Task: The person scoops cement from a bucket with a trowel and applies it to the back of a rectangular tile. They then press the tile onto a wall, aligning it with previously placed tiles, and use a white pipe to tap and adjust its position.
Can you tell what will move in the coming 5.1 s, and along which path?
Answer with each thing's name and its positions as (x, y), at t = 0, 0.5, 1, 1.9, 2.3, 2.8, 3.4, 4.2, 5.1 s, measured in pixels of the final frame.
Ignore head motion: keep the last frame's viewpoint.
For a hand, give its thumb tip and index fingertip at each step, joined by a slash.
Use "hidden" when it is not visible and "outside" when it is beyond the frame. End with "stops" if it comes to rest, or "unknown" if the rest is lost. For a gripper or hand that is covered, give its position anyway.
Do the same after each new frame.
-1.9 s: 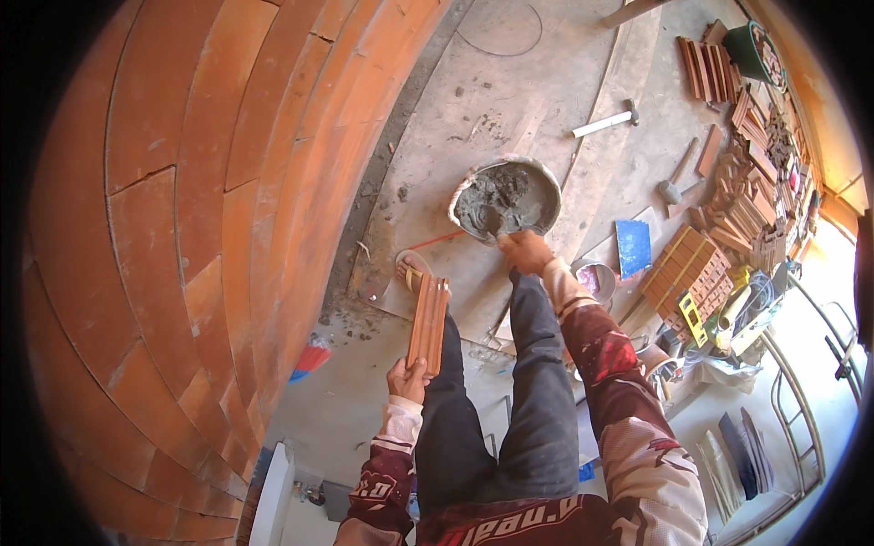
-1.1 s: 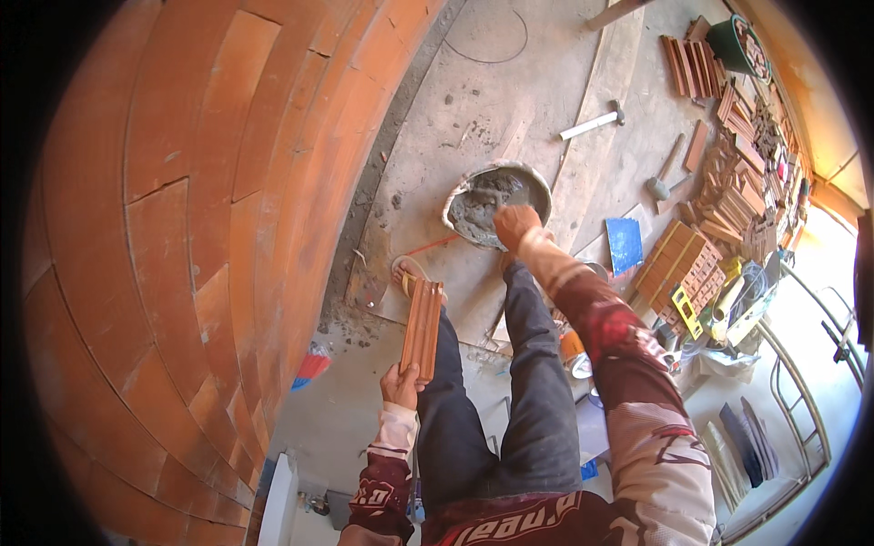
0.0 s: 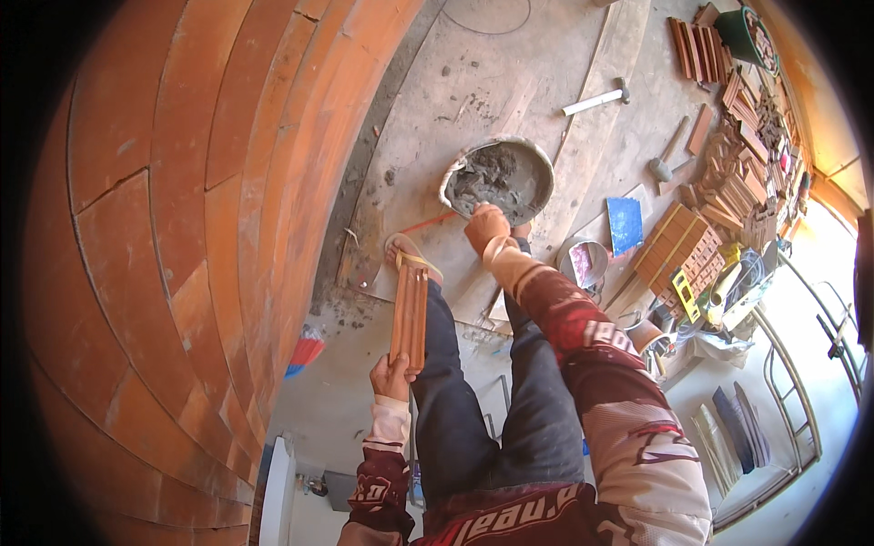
ribbed terracotta tile: (410, 317) (412, 318) (411, 330) (412, 324) (409, 332) (417, 330) (424, 329) (436, 287) (457, 230)
wooden-handled trowel: (479, 202) (512, 208) (504, 211) (503, 204) (521, 204) (498, 209) (508, 209) (513, 209) (530, 228)
left hand: (402, 353)/(407, 354) (407, 354)/(411, 356) (406, 364)/(410, 366) (406, 362)/(410, 365) (403, 369)/(406, 368) (409, 365)/(414, 369) (415, 365)/(419, 367) (432, 319)/(435, 320) (454, 264)/(448, 270)
right hand: (481, 217)/(486, 215) (518, 235)/(519, 229) (521, 230)/(519, 222) (519, 221)/(521, 213) (540, 228)/(539, 218) (511, 219)/(512, 218) (523, 227)/(519, 225) (525, 229)/(528, 228) (554, 277)/(549, 257)

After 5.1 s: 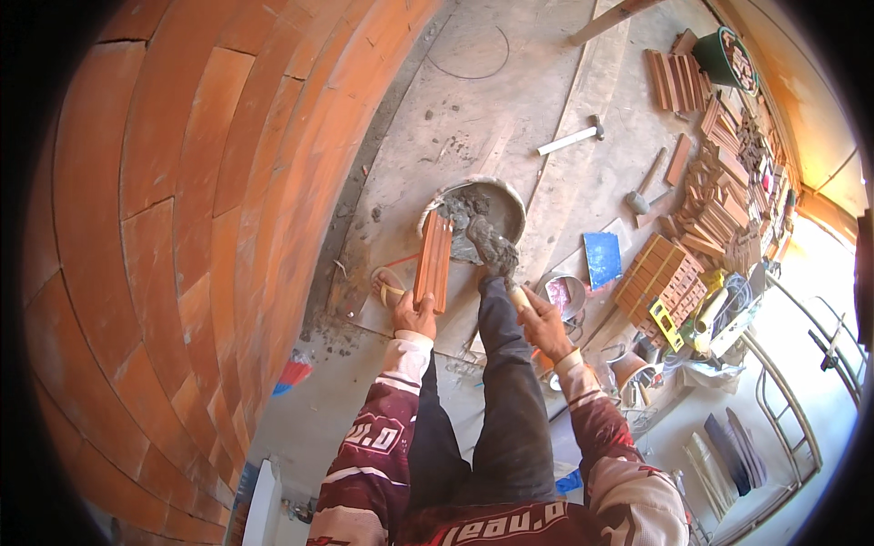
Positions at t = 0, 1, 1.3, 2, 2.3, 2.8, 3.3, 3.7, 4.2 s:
ribbed terracotta tile: (433, 262) (450, 258) (451, 263) (441, 253) (440, 253) (444, 262) (430, 250) (438, 250) (421, 250)
wooden-handled trowel: (501, 262) (492, 268) (485, 273) (483, 306) (491, 279) (477, 293) (485, 259) (470, 298) (503, 250)
left hand: (428, 293)/(423, 299) (440, 285)/(439, 287) (441, 278)/(447, 281) (424, 276)/(430, 278) (421, 278)/(427, 283) (424, 284)/(435, 284) (403, 288)/(411, 288) (410, 293)/(420, 287) (398, 305)/(402, 292)
right hand: (522, 307)/(519, 289) (506, 340)/(513, 307) (498, 337)/(505, 308) (513, 360)/(516, 333) (503, 345)/(513, 313) (493, 329)/(496, 312) (516, 329)/(504, 315) (523, 328)/(510, 343) (507, 308)/(511, 301)

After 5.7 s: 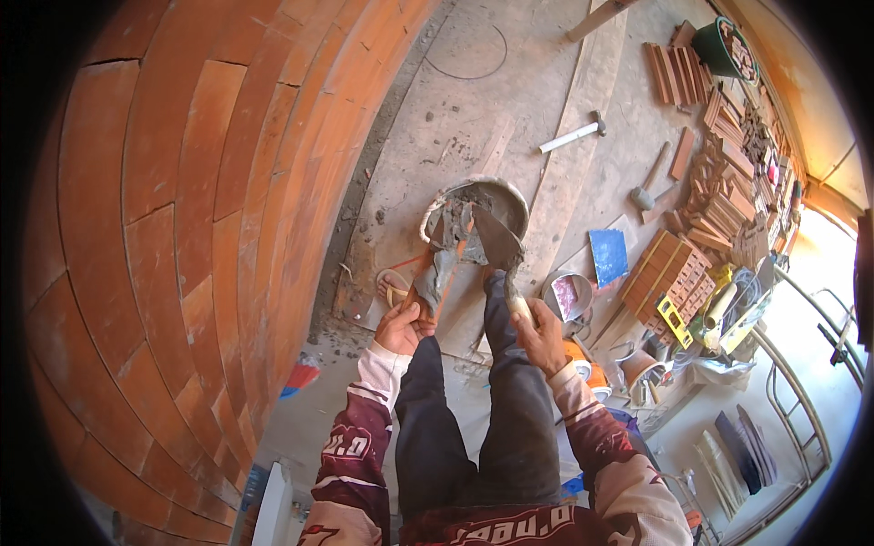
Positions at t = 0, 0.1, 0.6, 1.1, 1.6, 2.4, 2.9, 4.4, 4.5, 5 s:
ribbed terracotta tile: (442, 262) (444, 264) (443, 254) (419, 251) (408, 281) (409, 268) (449, 220) (428, 269) stops
wooden-handled trowel: (504, 255) (504, 253) (494, 270) (504, 307) (475, 245) (489, 255) (479, 261) (504, 270) (487, 289) (474, 300)
left hand: (412, 304)/(420, 301) (415, 306)/(422, 307) (420, 297)/(429, 292) (404, 294)/(408, 288) (389, 325)/(395, 319) (396, 303)/(402, 301) (435, 252)/(441, 251) (404, 311)/(410, 301) (406, 309)/(410, 298) (415, 304)/(420, 294)
right hand: (515, 316)/(519, 307) (514, 313)/(517, 306) (503, 333)/(515, 310) (512, 345)/(522, 328) (488, 264)/(493, 267) (509, 281)/(510, 287) (491, 322)/(503, 297) (531, 332)/(534, 309) (521, 349)/(523, 324) (511, 357)/(515, 330)

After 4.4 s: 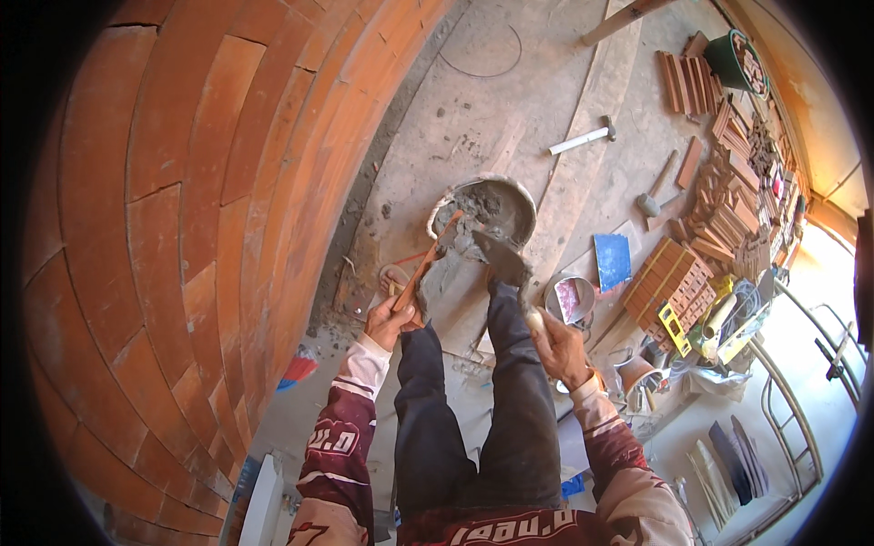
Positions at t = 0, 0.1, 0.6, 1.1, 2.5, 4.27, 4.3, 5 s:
ribbed terracotta tile: (434, 266) (433, 264) (438, 261) (444, 263) (447, 248) stops
wooden-handled trowel: (511, 270) (493, 289) (480, 300) (515, 276) (489, 321) (476, 308) stops
left hand: (408, 307)/(414, 297) (411, 305)/(415, 295) (420, 301)/(425, 291) (421, 306)/(426, 295) (413, 288)/(421, 281) (422, 287)/(428, 285) (422, 286)/(428, 285) (422, 275)/(427, 276)
right hand: (535, 334)/(540, 311) (526, 350)/(528, 325) (515, 357)/(520, 330) (540, 330)/(541, 315) (547, 341)/(521, 359) (516, 350)/(514, 355) (517, 353)/(515, 361) (509, 349)/(516, 331)

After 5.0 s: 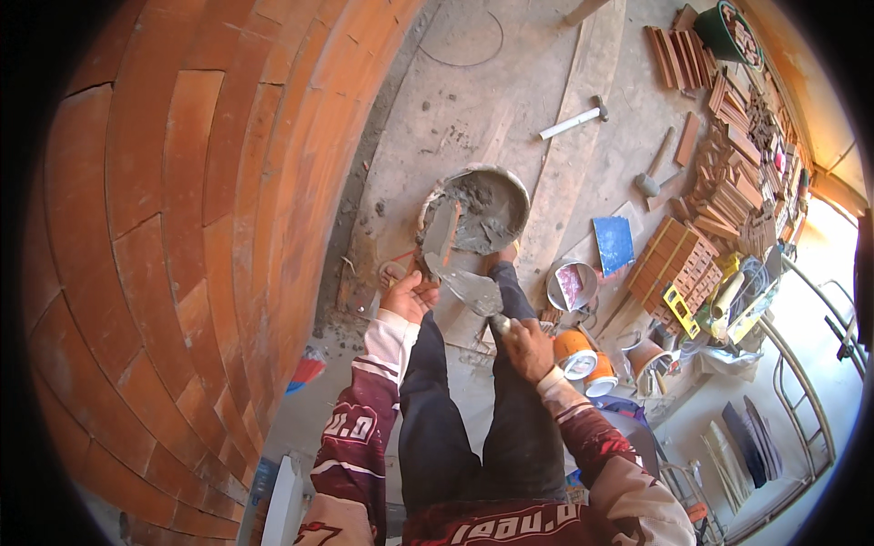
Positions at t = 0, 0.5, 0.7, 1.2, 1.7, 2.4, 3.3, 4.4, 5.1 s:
ribbed terracotta tile: (438, 239) (425, 251) (433, 284) (457, 526) outside (88, 434) (94, 462) (77, 418) (74, 411)
wooden-handled trowel: (479, 296) (486, 235) (480, 234) (504, 315) stops
left hand: (414, 271)/(420, 272) (404, 307)/(408, 303) (403, 348)/(409, 340) outside/(408, 522) outside (146, 523)/(133, 516) (139, 532)/(141, 536) (135, 493)/(122, 494) (137, 499)/(120, 500)
right hand: (508, 340)/(514, 322) (495, 257)/(499, 265) (484, 245)/(483, 235) outside/(549, 522) unknown

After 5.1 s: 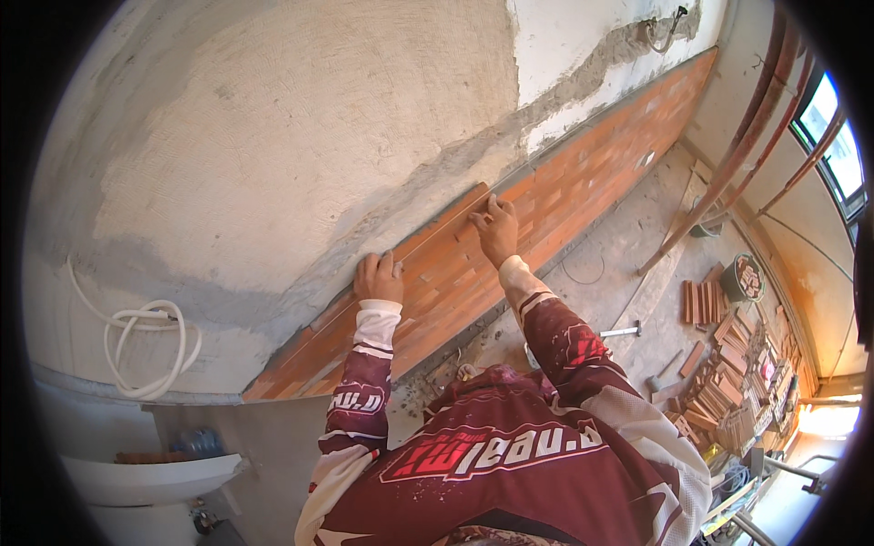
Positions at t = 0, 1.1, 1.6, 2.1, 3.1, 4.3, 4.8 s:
left hand: (397, 266)/(390, 254) (401, 271)/(390, 252) (468, 338)/(469, 336) (451, 311)/(439, 307) (405, 274)/(395, 258) (438, 289)/(416, 275) (415, 297)/(398, 284)
right hand: (471, 215)/(490, 195) (492, 224)/(496, 198) (576, 427)/(581, 428) (570, 333)/(574, 323) (490, 217)/(500, 202) (487, 216)/(497, 201) (485, 226)/(494, 213)

